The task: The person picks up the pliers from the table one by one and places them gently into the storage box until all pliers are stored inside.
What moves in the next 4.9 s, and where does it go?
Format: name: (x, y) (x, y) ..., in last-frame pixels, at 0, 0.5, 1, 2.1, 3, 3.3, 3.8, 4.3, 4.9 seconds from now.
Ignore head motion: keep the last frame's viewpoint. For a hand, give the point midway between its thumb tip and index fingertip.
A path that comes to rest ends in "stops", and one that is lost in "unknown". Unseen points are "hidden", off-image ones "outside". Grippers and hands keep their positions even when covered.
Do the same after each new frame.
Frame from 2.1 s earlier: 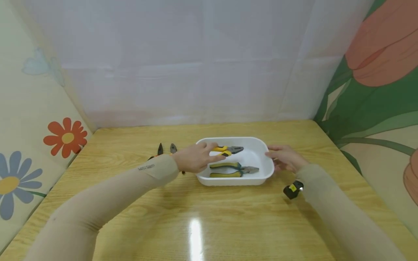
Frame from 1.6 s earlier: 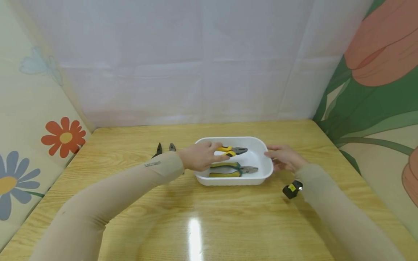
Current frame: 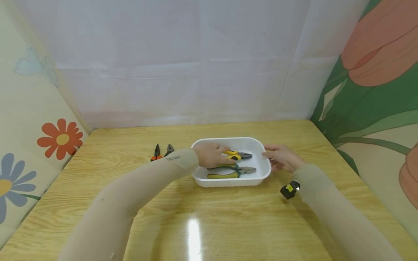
left hand: (232, 164) (232, 166) (226, 155) (203, 152) (189, 154) (184, 156) (176, 159) (170, 161) (167, 166)

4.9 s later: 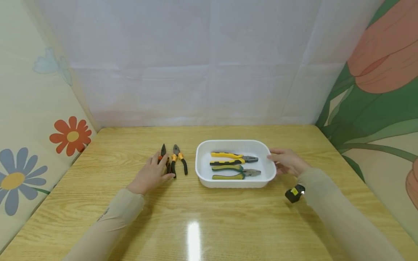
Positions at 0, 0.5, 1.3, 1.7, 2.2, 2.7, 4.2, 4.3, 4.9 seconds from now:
red and black needle-nose pliers: (163, 159) (163, 159) (164, 159) (164, 157) (162, 155) (159, 153) (164, 149) (164, 149) (170, 149)
left hand: (173, 165) (173, 167) (173, 168) (171, 167) (169, 163) (165, 161) (167, 158) (167, 158) (172, 159)

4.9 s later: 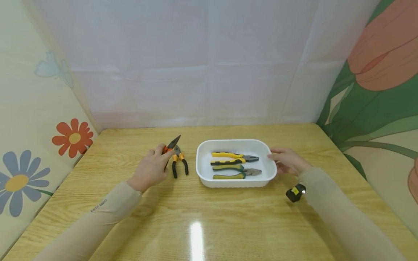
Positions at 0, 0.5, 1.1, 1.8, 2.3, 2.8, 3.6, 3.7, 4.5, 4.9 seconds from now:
red and black needle-nose pliers: (167, 149) (172, 149) (178, 149) (184, 149) (188, 149) (194, 151) (203, 153) (205, 153) (210, 154) (215, 157)
left hand: (172, 159) (177, 159) (182, 158) (186, 159) (192, 158) (197, 160) (207, 163) (208, 164) (212, 165) (216, 166)

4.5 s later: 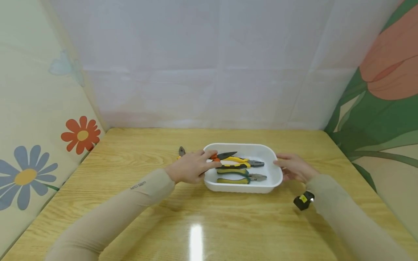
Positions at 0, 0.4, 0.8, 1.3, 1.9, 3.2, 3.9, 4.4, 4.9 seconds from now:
red and black needle-nose pliers: (215, 157) (220, 160) (224, 162) (229, 165) (233, 167) (235, 170) stops
left hand: (216, 168) (220, 170) (224, 170) (231, 173) (237, 176) (234, 171) (215, 160) (203, 157) (196, 159)

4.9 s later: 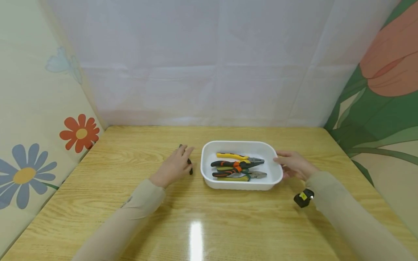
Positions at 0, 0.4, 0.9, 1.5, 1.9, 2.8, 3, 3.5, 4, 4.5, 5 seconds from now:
orange and black pliers: (187, 161) (187, 161) (187, 161) (185, 157) (185, 157) (184, 150) (182, 149) (181, 146) (180, 144) (180, 141) (180, 140)
left hand: (196, 157) (195, 161) (195, 162) (196, 163) (195, 162) (187, 158) (187, 157) (186, 154) (186, 152) (186, 149) (188, 145)

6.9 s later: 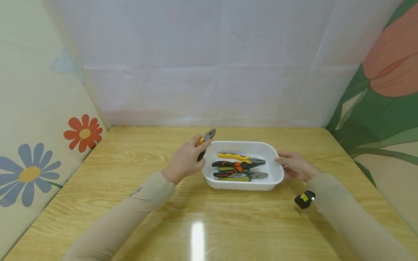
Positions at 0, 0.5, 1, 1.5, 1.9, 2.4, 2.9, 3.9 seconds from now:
orange and black pliers: (203, 141) (209, 143) (215, 143) (221, 145) (225, 148) (228, 150) (233, 151) (238, 154)
left hand: (210, 149) (216, 151) (221, 153) (223, 155) (227, 157) (230, 159) (235, 161) (243, 163)

